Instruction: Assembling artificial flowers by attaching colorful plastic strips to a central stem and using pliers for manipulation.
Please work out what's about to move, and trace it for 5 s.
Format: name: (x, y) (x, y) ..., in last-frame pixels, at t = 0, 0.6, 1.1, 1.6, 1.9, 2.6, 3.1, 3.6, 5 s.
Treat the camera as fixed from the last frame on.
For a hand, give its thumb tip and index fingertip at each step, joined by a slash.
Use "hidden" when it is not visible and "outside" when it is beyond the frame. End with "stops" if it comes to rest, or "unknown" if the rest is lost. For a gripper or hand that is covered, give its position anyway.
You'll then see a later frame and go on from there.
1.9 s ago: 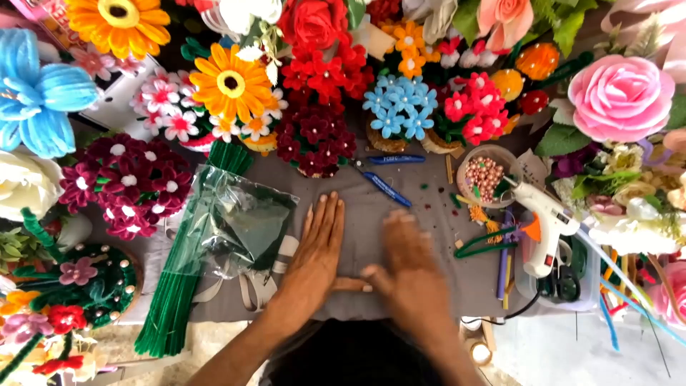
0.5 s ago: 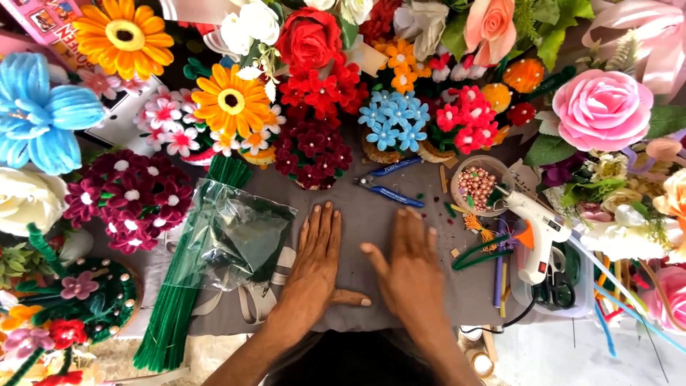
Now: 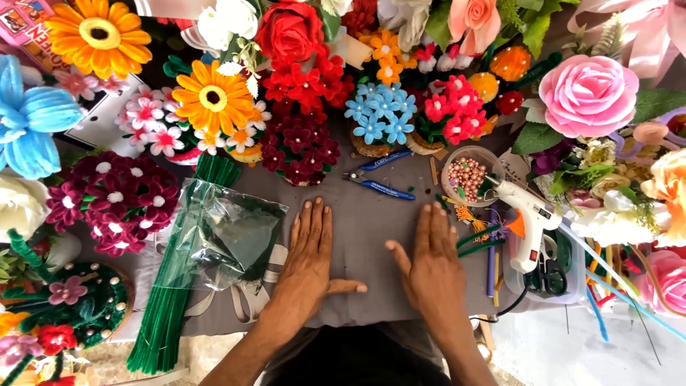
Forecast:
clear plastic bag of dark green material: (227, 237) (227, 237) (227, 237) (227, 237) (227, 237) (227, 237) (232, 237) (258, 327) outside
left hand: (369, 290)/(328, 208) (351, 251)/(330, 208) (347, 248)/(327, 206) (341, 246)/(327, 206) (319, 242)/(325, 208) outside/(323, 362) (245, 347)/(242, 320) (244, 374)/(243, 338) (400, 353)/(404, 332)
right hand: (389, 247)/(427, 206) (354, 286)/(370, 227) (392, 267)/(428, 220) (394, 254)/(430, 209) (331, 308)/(348, 242) (312, 273)/(317, 214) (228, 250)/(239, 184) (263, 311)/(273, 304) outside

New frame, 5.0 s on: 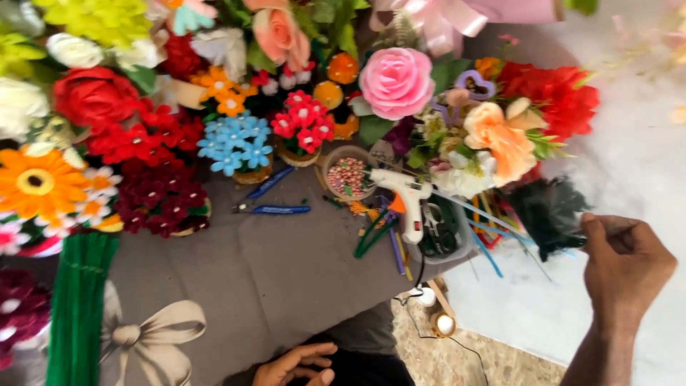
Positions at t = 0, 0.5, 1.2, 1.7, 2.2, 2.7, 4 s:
clear plastic bag of dark green material: (550, 214) (507, 212) (507, 212) (507, 212) (507, 212) (507, 212) hidden
left hand: (331, 365)/(335, 342) (303, 358)/(311, 338) (180, 297)/(159, 270) (166, 312)/(147, 279) (186, 313)/(144, 282) (187, 313)/(142, 281) (267, 278)/(253, 247)

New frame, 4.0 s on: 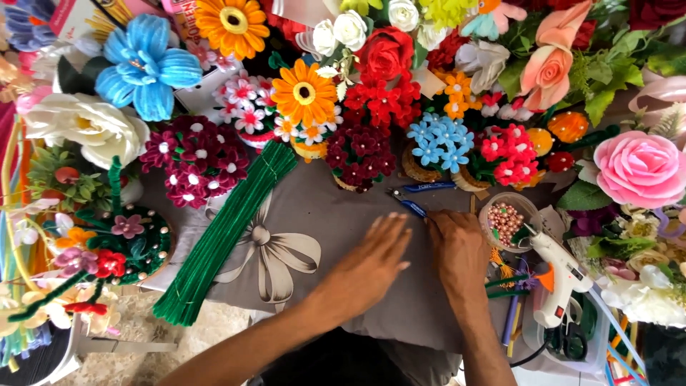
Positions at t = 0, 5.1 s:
left hand: (409, 264)/(411, 232) outside
right hand: (429, 220)/(429, 218) (279, 377)/(268, 368)

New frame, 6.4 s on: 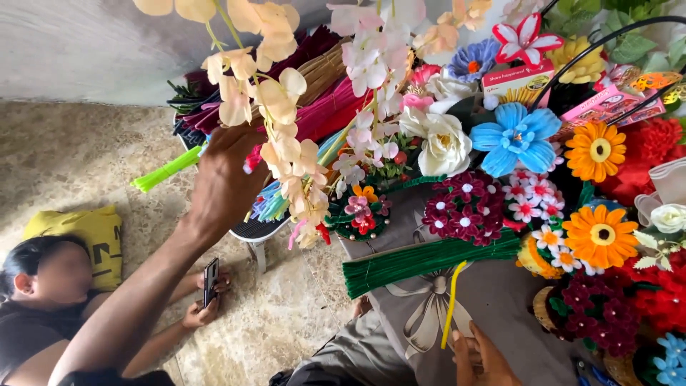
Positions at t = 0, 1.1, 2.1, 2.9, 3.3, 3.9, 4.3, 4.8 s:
bundle of multicolored pipe cleaners: (325, 153) (325, 153) (302, 127) (261, 130) (262, 129) (245, 128) (217, 158) (213, 152)
left hand: (255, 157)/(266, 135) (317, 155)/(309, 134) (284, 163)/(254, 103) (256, 145)/(244, 145) (244, 135)/(222, 150) (243, 147)/(237, 131) (233, 169)/(232, 168) (237, 154)/(233, 157)
right hand: (454, 332)/(472, 326) (451, 345)/(464, 342) (446, 349)/(462, 340) (451, 344)/(461, 330) (443, 324)/(445, 330) (452, 328)/(450, 336) (444, 314)/(449, 325) (253, 245)/(229, 212)

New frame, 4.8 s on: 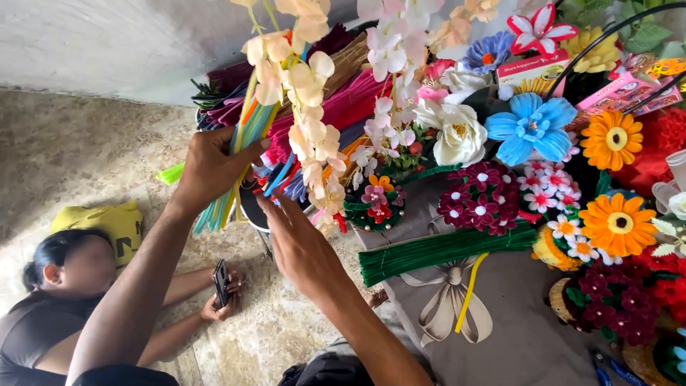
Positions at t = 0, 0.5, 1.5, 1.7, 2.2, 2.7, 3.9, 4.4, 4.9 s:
bundle of multicolored pipe cleaners: (247, 139) (248, 137) (254, 132) (253, 134) (245, 132) (236, 134) hidden (571, 334) (626, 338)
red pipe cleaner: hidden hidden hidden hidden hidden (271, 139) (515, 329) (536, 341) (536, 341)
blue pipe cleaner: (282, 172) (280, 157) (278, 131) (274, 129) (259, 124) (246, 132) hidden (583, 354) (634, 355)
left hand: (265, 145)/(260, 148) (257, 157)/(251, 160) (270, 139)/(267, 159) (278, 139)/(272, 159) (261, 157)/(253, 167) (248, 162)/(243, 176) unknown
right hand: (279, 231)/(258, 198) (305, 172)/(301, 144) (261, 177)/(259, 174) (252, 182)/(250, 178) (285, 154)/(300, 132) (264, 162)/(257, 166) (513, 348)/(502, 334) (576, 380)/(567, 354) outside/(630, 379)

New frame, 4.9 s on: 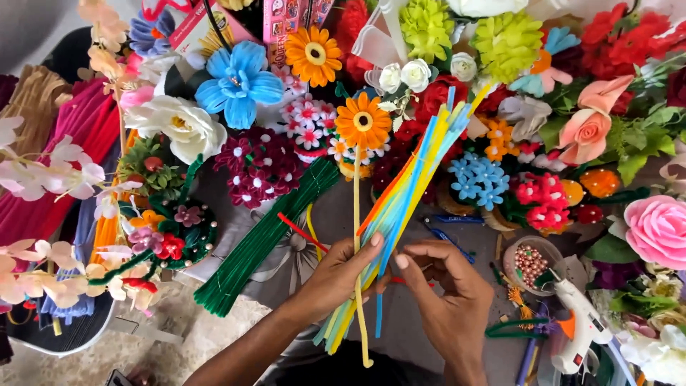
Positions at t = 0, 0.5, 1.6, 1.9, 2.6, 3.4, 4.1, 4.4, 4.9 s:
bundle of multicolored pipe cleaners: (397, 214) (395, 221) (292, 189) (264, 194) (340, 215) (352, 217) (325, 208) (305, 198) (278, 192)
blue pipe cleaner: (394, 231) (384, 262) (460, 280) (335, 268) (312, 292) stops
long yellow pipe cleaner: hidden hidden (303, 205) (274, 203) (353, 214) (373, 216) (341, 272) (345, 302) (401, 281)
left hand: (384, 238)/(379, 277) (384, 252)/(361, 287) (278, 237)/(311, 246) (238, 254)/(279, 261) (328, 254)/(330, 296) (341, 257)/(350, 275) (317, 248)/(317, 280) (300, 241)/(300, 266) (267, 243)/(301, 245)
right hand: (404, 262)/(407, 247) (387, 261)/(389, 263) (469, 280)/(477, 286) (364, 285)/(357, 272) (349, 259)/(352, 247) (356, 263)/(357, 257) (339, 283)/(335, 278) (345, 298)/(341, 301) (399, 285)/(394, 284)

